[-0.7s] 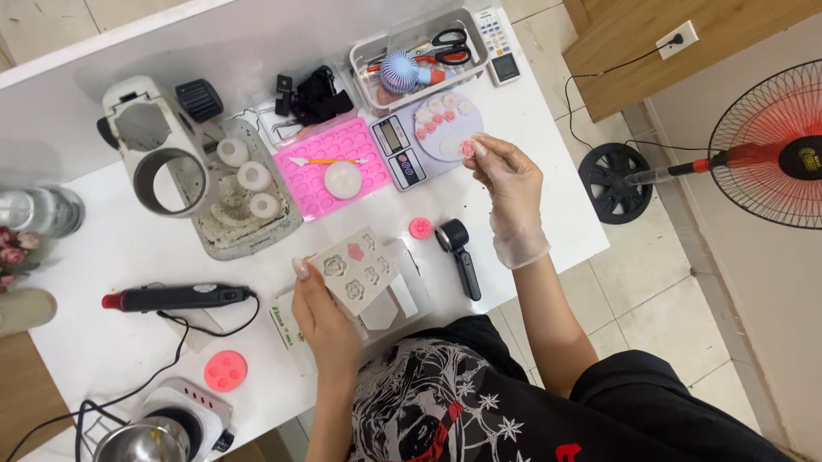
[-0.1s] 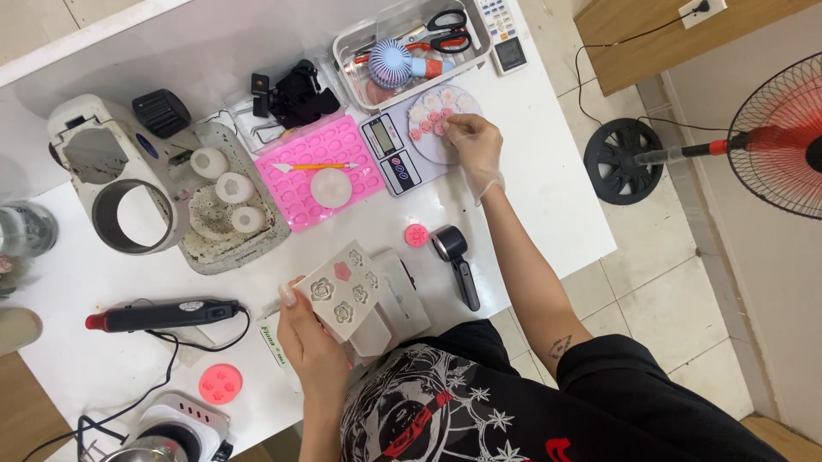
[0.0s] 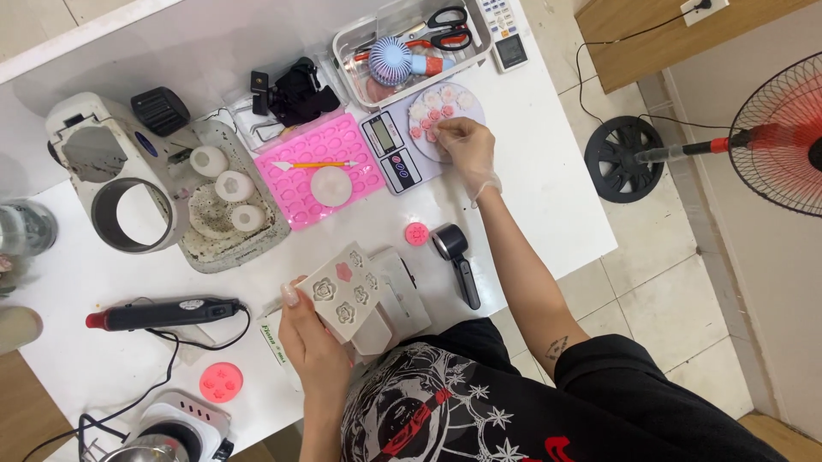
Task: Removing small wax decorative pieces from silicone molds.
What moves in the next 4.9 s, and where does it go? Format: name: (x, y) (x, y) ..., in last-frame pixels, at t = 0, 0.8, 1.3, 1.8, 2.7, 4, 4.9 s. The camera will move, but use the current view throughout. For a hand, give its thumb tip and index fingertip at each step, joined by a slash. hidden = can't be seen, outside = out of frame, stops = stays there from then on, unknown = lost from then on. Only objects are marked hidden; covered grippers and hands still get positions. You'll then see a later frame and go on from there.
white silicone flower mold: (344, 290) (342, 306) (351, 312) (291, 380) (288, 398) (319, 322) (325, 312)
pink wax flower: (343, 271) (344, 285) (349, 293) (287, 358) (297, 370) (439, 133) (446, 129)
left hand: (288, 293)/(326, 283) (289, 309)/(327, 293) (291, 329)/(325, 318) (265, 364)/(290, 369) (263, 392)/(290, 383) (282, 335)/(300, 339) (288, 322)/(307, 326)
right hand: (441, 131)/(440, 126) (440, 138)/(439, 132) (369, 265)/(349, 245) (279, 350)/(249, 330) (290, 396)/(280, 366) (442, 129)/(442, 136) (451, 119)/(455, 126)

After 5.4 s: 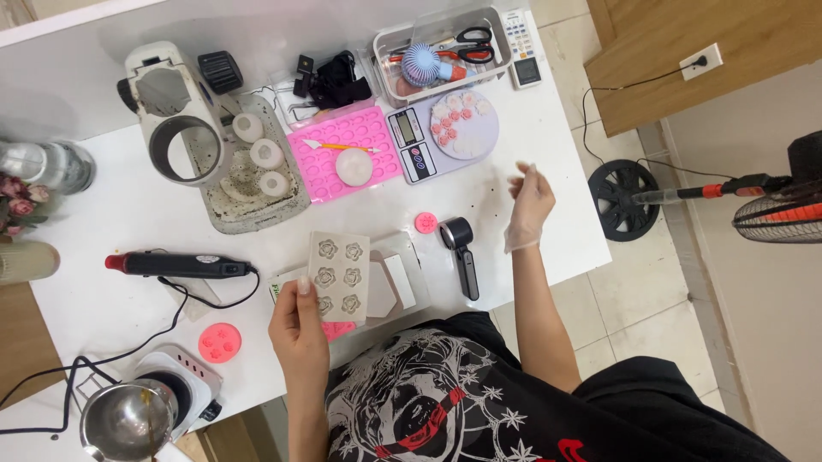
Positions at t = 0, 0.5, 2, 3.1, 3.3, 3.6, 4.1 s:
white silicone flower mold: (339, 277) (269, 291) (258, 291) (269, 316) (243, 336) (271, 357) (343, 379)
left hand: (305, 285)/(323, 293) (225, 319)/(249, 302) (241, 317)/(256, 299) (241, 342)/(250, 320) (232, 365)/(235, 350) (259, 387)/(260, 372) (328, 411)/(327, 387)
right hand: (532, 168)/(516, 167) (481, 160)/(459, 163) (263, 328)/(264, 319) (282, 386)/(272, 370) (333, 418)/(318, 401) (408, 330)/(397, 317) (407, 331)/(395, 318)

